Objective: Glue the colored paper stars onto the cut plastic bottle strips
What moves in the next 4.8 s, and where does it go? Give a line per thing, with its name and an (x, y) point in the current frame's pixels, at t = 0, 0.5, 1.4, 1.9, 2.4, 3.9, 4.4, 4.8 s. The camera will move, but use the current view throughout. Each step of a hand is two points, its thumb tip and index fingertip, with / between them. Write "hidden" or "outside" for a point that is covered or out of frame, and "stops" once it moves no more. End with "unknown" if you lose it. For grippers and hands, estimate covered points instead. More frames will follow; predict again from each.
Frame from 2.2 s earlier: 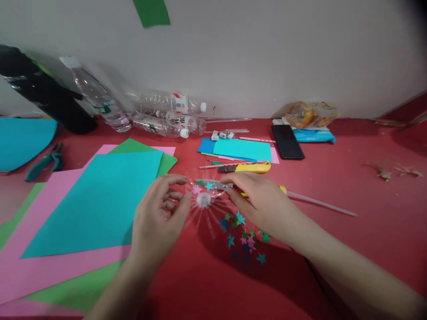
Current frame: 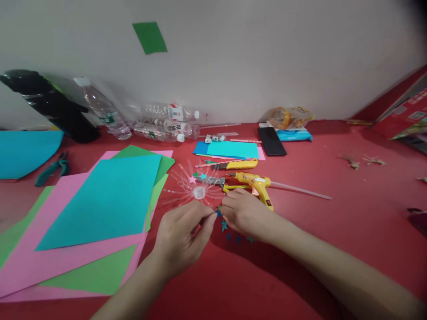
dark blue paper star: (218, 213) (225, 218) (209, 203) (206, 201) (207, 201) (207, 202) (204, 198) (200, 196)
yellow hot glue gun: (256, 183) (256, 183) (274, 175) (270, 216) (265, 218) (265, 217) (265, 223) (276, 183)
left hand: (211, 214)/(213, 223) (221, 221)/(224, 223) (207, 205)/(206, 210) (205, 205)/(205, 214) (204, 207)/(205, 217) (202, 208)/(205, 216) (204, 212)/(210, 218) (199, 200)/(201, 204)
right hand: (222, 213)/(226, 219) (227, 216)/(230, 221) (261, 192)/(255, 196) (252, 230)/(251, 226) (248, 231)/(243, 222) (249, 230)/(241, 223) (248, 233)/(249, 230) (267, 196)/(261, 196)

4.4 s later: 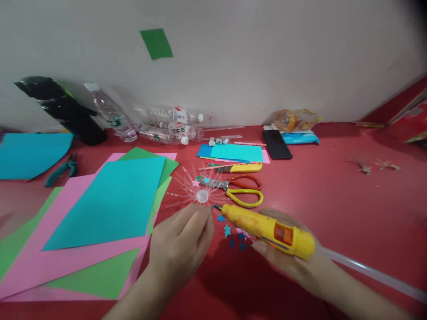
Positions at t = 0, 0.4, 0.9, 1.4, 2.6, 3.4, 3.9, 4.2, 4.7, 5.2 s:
dark blue paper star: (207, 203) (204, 200) (216, 212) (214, 213) hidden (219, 191) (213, 186) (201, 195) (192, 184) (197, 196)
yellow hot glue gun: (271, 231) (282, 188) (263, 192) stops
left hand: (208, 218)/(213, 224) (203, 204)/(204, 208) (214, 210)/(212, 219) (215, 212)/(212, 224) (192, 202)/(193, 193) (185, 193)/(187, 189) (186, 196)/(189, 184) (186, 194)/(189, 190) (188, 197)/(192, 193) (191, 199)/(196, 196)
right hand: (253, 240)/(254, 238) (272, 202)/(267, 201) (259, 201)/(276, 216) (227, 215)/(223, 218) (216, 163)/(218, 169) (224, 184)/(226, 191) (218, 183)/(218, 188) (209, 192)/(207, 198) (198, 182)/(199, 187) (202, 194)/(202, 201)

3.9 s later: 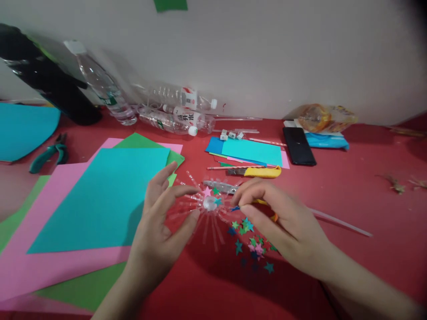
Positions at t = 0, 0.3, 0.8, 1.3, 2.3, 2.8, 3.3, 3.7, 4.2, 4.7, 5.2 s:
dark blue paper star: (236, 209) (220, 220) (207, 200) (210, 212) (211, 213) (210, 211) (208, 209) (202, 204) (203, 203) (204, 203) (200, 196)
left hand: (195, 207)/(200, 194) (196, 205)/(199, 200) (198, 207)/(202, 202) (201, 209)/(208, 209) (202, 212)/(212, 212) (201, 218)/(213, 212) (199, 207)/(206, 209) (195, 200)/(201, 206) (197, 199)/(201, 206) (201, 199)/(202, 208) (198, 196)/(199, 196)
right hand: (244, 205)/(244, 212) (231, 218)/(229, 226) (216, 199)/(216, 204) (218, 211)/(216, 218) (220, 217)/(214, 215) (217, 209)/(213, 213) (215, 209)/(209, 206) (219, 204)/(213, 203) (214, 209)/(214, 206) (216, 209)/(216, 207) (218, 207)/(219, 207)

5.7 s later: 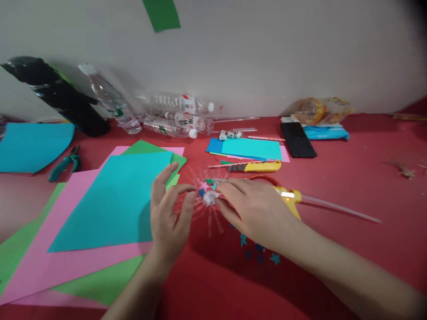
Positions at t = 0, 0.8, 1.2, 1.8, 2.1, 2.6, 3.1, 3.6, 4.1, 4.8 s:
dark blue paper star: (202, 193) (205, 194) (203, 190) (205, 187) (201, 190) (200, 191) (200, 190) (206, 188) (207, 182) (210, 180)
left hand: (190, 192)/(195, 191) (195, 198)/(194, 188) (197, 196)/(199, 189) (205, 202)/(205, 192) (205, 203)/(206, 200) (176, 190)/(172, 173) (201, 206)/(198, 189) (211, 202)/(202, 180) (212, 203)/(195, 181) (215, 206)/(204, 184)
right hand: (221, 196)/(221, 197) (244, 177)/(236, 178) (235, 194)/(235, 199) (233, 186)/(225, 191) (235, 199)/(223, 206) (231, 196)/(221, 197) (231, 193)/(225, 195) (233, 186)/(228, 188) (275, 180)/(267, 187) (244, 198)/(230, 189)

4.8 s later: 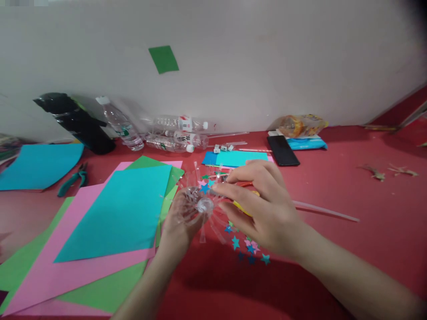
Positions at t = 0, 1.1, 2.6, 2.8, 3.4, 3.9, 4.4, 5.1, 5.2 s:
right hand: (227, 198)/(217, 191) (229, 197)/(219, 196) (224, 206)/(219, 203) (225, 204)/(218, 191) (230, 200)/(220, 196) (227, 199)/(221, 195) (230, 191)/(220, 190) (228, 202)/(223, 198) (228, 205)/(221, 199)

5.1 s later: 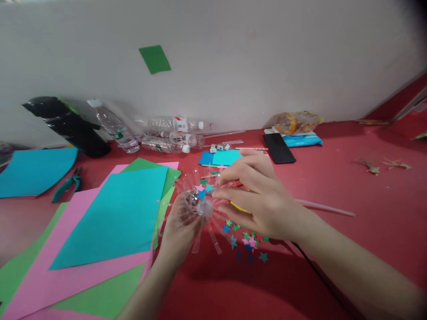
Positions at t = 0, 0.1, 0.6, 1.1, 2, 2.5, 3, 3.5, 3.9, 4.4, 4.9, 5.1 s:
right hand: (222, 203)/(217, 199) (222, 206)/(215, 200) (222, 207)/(214, 201) (222, 198)/(213, 194) (220, 204)/(216, 204) (220, 208)/(213, 202) (222, 203)/(212, 193) (221, 206)/(212, 199) (219, 204)/(215, 204) (224, 200)/(220, 214) (221, 207)/(215, 200) (222, 206)/(216, 201)

